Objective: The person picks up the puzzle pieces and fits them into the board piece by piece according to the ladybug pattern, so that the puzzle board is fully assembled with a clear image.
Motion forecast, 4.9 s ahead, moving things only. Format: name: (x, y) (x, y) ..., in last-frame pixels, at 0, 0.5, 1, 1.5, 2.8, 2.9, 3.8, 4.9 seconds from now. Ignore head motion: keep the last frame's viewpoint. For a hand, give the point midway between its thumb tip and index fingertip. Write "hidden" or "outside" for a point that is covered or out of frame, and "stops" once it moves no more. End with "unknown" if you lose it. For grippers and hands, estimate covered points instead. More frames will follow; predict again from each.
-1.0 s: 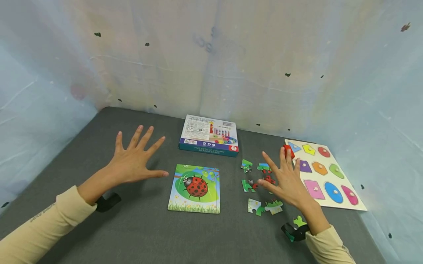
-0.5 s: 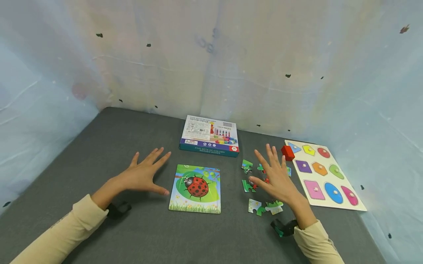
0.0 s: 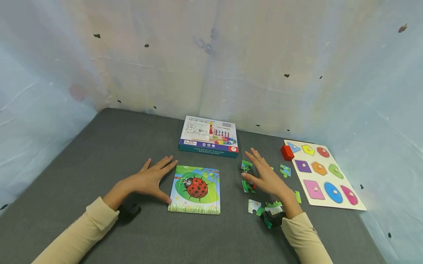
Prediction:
green corner puzzle piece: (247, 166) (246, 165) (246, 165) (245, 165) (196, 171) (192, 171) (186, 173) (184, 172)
right hand: (242, 165) (245, 166) (243, 167) (242, 167) (192, 174) (189, 174) (182, 176) (181, 180)

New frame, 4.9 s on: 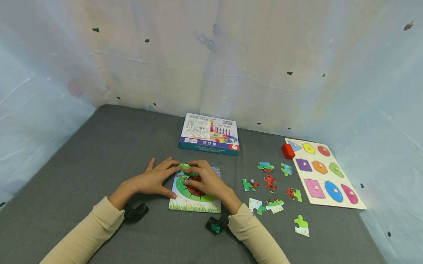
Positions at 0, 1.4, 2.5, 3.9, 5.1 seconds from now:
blue, green and red edge puzzle piece: (266, 166) (266, 166) (266, 166) (266, 167) (219, 164)
left hand: (177, 182) (181, 190) unknown
right hand: (181, 178) (181, 176) (248, 164) (266, 168) (220, 166)

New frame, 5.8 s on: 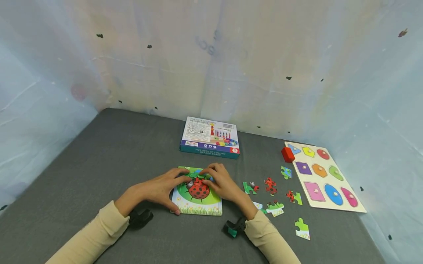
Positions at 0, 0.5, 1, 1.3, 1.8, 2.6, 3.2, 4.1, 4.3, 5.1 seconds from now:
left hand: (184, 197) (184, 197) (187, 196) (188, 196) (194, 195) (193, 200) stops
right hand: (199, 179) (197, 180) (197, 181) (196, 181) (197, 180) (260, 156) (289, 163) (290, 172) (289, 173) (284, 173)

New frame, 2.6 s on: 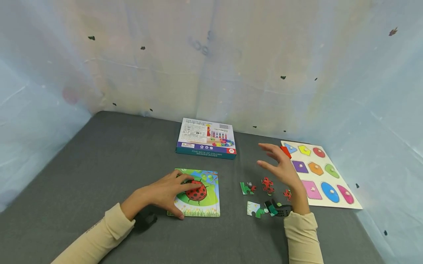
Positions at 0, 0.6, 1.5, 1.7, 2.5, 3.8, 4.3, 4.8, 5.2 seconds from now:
blue leafy corner puzzle piece: (283, 172) (283, 172) (283, 172) (283, 172) (283, 171) (236, 170) (213, 177) stops
right hand: (257, 155) (286, 163) (287, 171) (286, 172) (281, 172) (232, 171) (210, 180) (205, 184) (204, 185)

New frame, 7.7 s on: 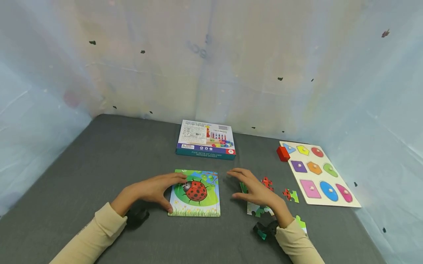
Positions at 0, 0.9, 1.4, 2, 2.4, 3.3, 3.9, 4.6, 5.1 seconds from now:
ladybug head puzzle piece: (244, 188) (248, 188) (228, 184) (194, 186) (185, 188) stops
left hand: (178, 198) (177, 198) (177, 198) (179, 193) (180, 189) (176, 193) (180, 190) (175, 195) (180, 196)
right hand: (227, 187) (243, 189) (222, 186) (190, 188) (182, 191) (178, 193) (181, 194) stops

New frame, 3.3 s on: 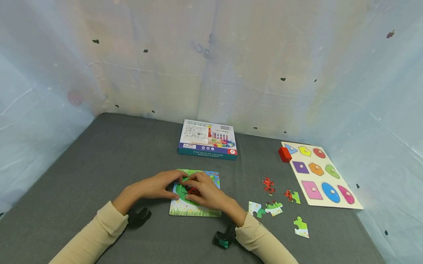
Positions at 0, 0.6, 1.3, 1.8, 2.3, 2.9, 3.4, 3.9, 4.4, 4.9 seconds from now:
right hand: (180, 193) (182, 194) (184, 194) (185, 193) (194, 188) (245, 181) (260, 187) (267, 187) stops

